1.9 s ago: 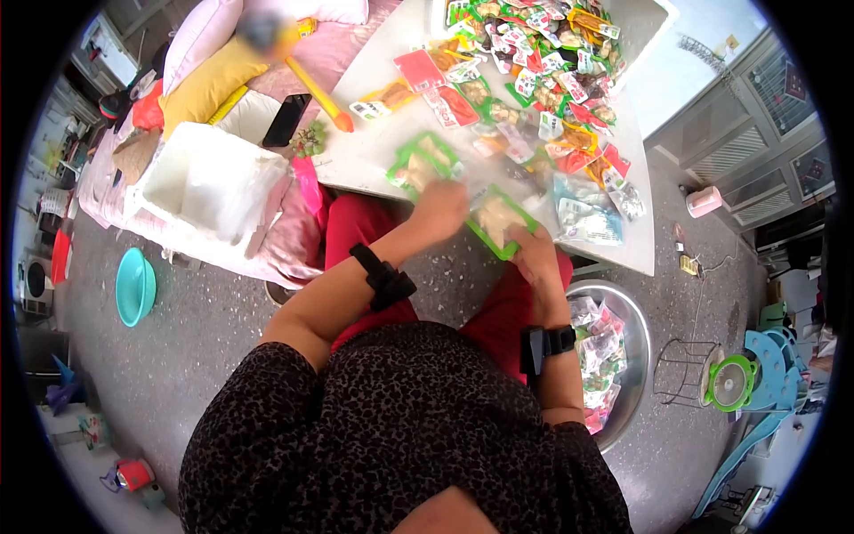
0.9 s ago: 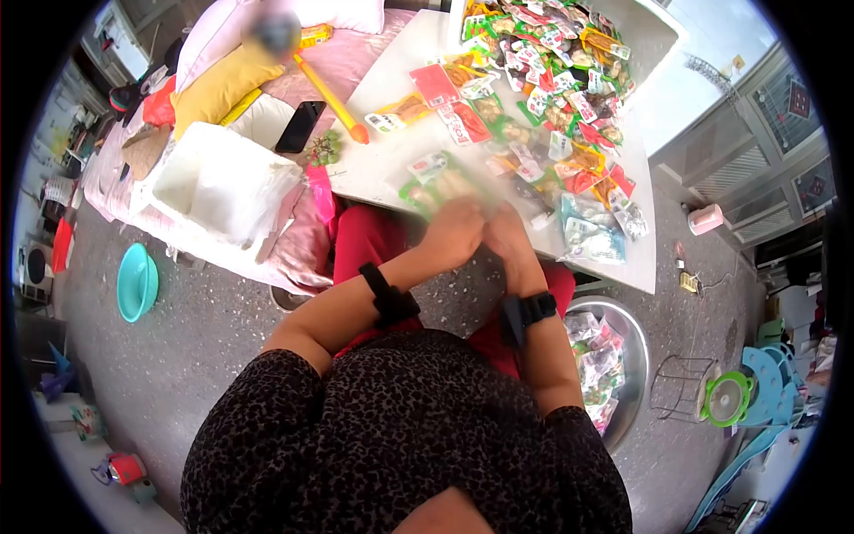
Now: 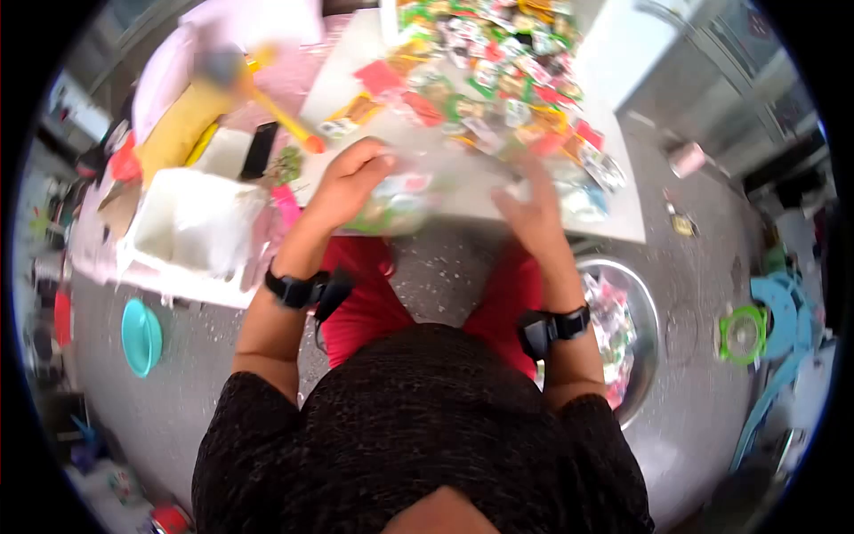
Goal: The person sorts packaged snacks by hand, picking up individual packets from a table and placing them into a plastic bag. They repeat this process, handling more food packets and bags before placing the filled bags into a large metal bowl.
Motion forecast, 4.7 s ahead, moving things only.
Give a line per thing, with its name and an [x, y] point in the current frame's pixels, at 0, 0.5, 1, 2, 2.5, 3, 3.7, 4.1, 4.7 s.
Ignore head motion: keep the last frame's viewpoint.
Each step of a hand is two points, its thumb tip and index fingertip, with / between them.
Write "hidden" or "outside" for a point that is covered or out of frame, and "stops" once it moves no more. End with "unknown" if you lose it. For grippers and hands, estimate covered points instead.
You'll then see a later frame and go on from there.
clear plastic bag with green snack packets: [398, 199] [511, 258] [619, 321] hidden hidden hidden hidden hidden hidden
green snack packet: [395, 204] [510, 263] [620, 328] hidden hidden hidden hidden hidden hidden
clear zip bag: hidden hidden hidden hidden hidden [229, 237] [375, 209] [413, 212] [426, 227]
left hand: [385, 161]/[392, 161] [421, 231]/[429, 229] [377, 241]/[377, 239] [360, 235]/[359, 229] [212, 222]/[203, 217] [211, 235]/[208, 239] [361, 194]/[361, 193] [381, 182]/[393, 167] [367, 183]/[387, 169]
right hand: [494, 190]/[513, 155] [534, 265]/[532, 257] [655, 326]/[656, 326] [547, 260]/[550, 252] [520, 255]/[521, 247] [517, 254]/[518, 246] [478, 238]/[477, 224] [492, 220]/[470, 209] [483, 220]/[473, 213]

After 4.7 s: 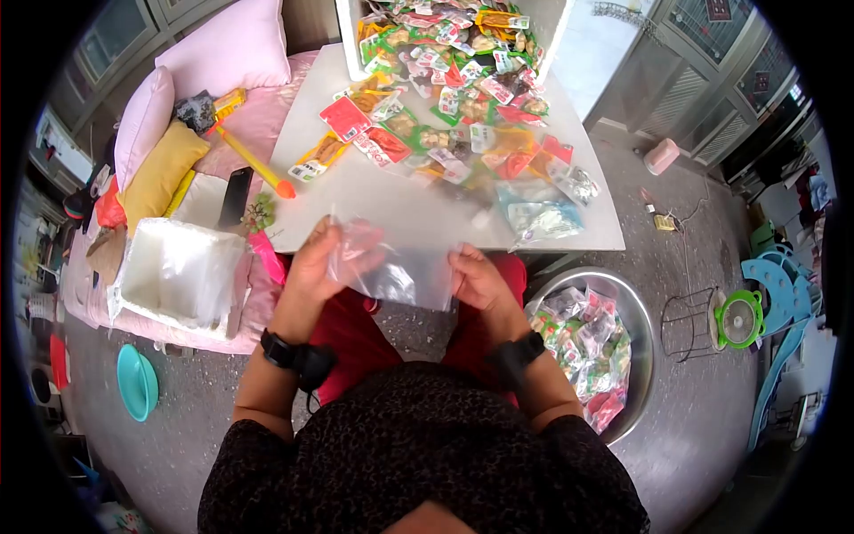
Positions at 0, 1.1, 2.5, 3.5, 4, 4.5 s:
clear zip bag: [394, 267] [333, 216] [329, 192] [317, 203] [331, 203] [323, 213]
dark snack packet with white label: [456, 195] [456, 195] [435, 208] [448, 218] [454, 225] [414, 215]
left hand: [329, 232]/[347, 215] [404, 237]/[398, 237] [384, 212]/[381, 204] [385, 224]/[383, 223] [400, 231]/[398, 229] [405, 228]/[407, 219]
right hand: [452, 253]/[441, 247] [410, 222]/[407, 221] [449, 235]/[448, 232] [483, 230]/[483, 222] [492, 230]/[490, 221] [448, 230]/[442, 227]

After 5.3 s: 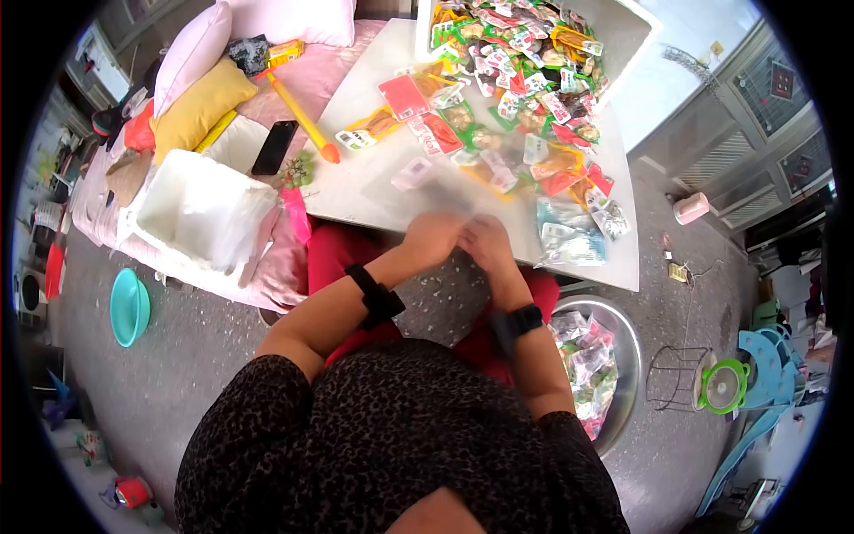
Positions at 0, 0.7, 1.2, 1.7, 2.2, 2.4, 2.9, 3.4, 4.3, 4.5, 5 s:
clear zip bag: [420, 191] [463, 183] [463, 183] [463, 183] [423, 193] [426, 194] [430, 198] [429, 202] [430, 199] [425, 195] [412, 161]
dark snack packet with white label: [508, 180] [512, 165] [480, 165] [484, 251] [511, 243] [509, 243] [485, 245] [437, 220] [417, 213] [413, 209] [421, 223]
left hand: [456, 232]/[463, 224] [497, 176]/[496, 169] [460, 143]/[457, 146] [452, 220]/[457, 221] [448, 238]/[444, 230] [450, 236]/[445, 231] [464, 233]/[470, 215] [460, 239]/[462, 229] [461, 220]/[465, 196] [459, 207]/[457, 187] [481, 161]/[480, 149]
right hand: [469, 218]/[468, 222] [504, 220]/[505, 213] [517, 212]/[512, 208] [529, 259]/[523, 253] [543, 270]/[537, 265] [537, 270]/[532, 265] [515, 260]/[509, 253] [480, 236]/[479, 241] [508, 221]/[509, 214] stops

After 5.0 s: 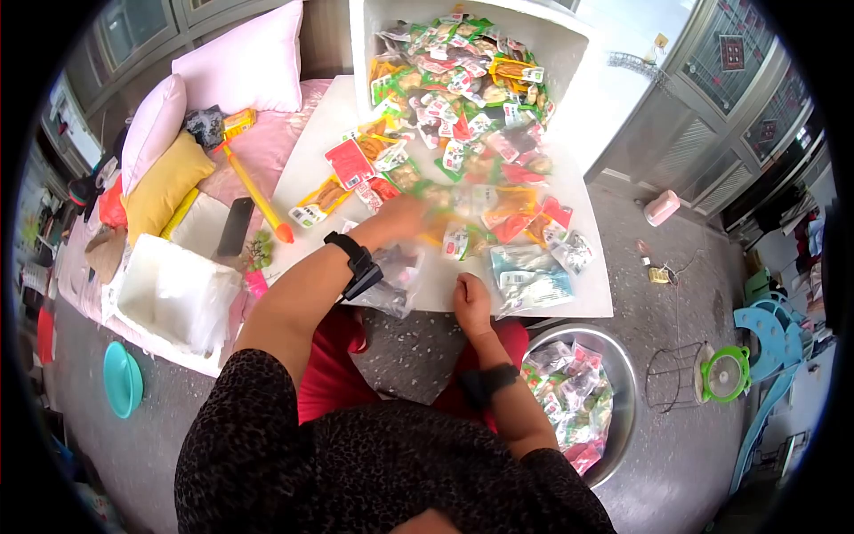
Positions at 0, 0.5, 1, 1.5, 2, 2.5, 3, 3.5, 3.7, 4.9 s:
dark snack packet with white label: [515, 140] [515, 140] [515, 140] [515, 140] [515, 140] [515, 140] [515, 140] [515, 140] [524, 151] [471, 212]
left hand: [426, 224]/[425, 211] [426, 246]/[428, 226] [490, 156]/[481, 156] [497, 144]/[496, 144] [517, 166]/[519, 151] [520, 163]/[516, 146] [529, 175]/[517, 160] [535, 172]/[530, 154] [539, 175]/[544, 147] [444, 183]/[451, 184]
right hand: [460, 284]/[461, 276] [546, 255]/[545, 251] [491, 350]/[495, 341] [494, 340]/[498, 332] [494, 344]/[497, 334] [495, 342]/[498, 332] [493, 341]/[497, 331] [494, 342]/[498, 333] [494, 342]/[498, 333] [486, 343]/[490, 336]

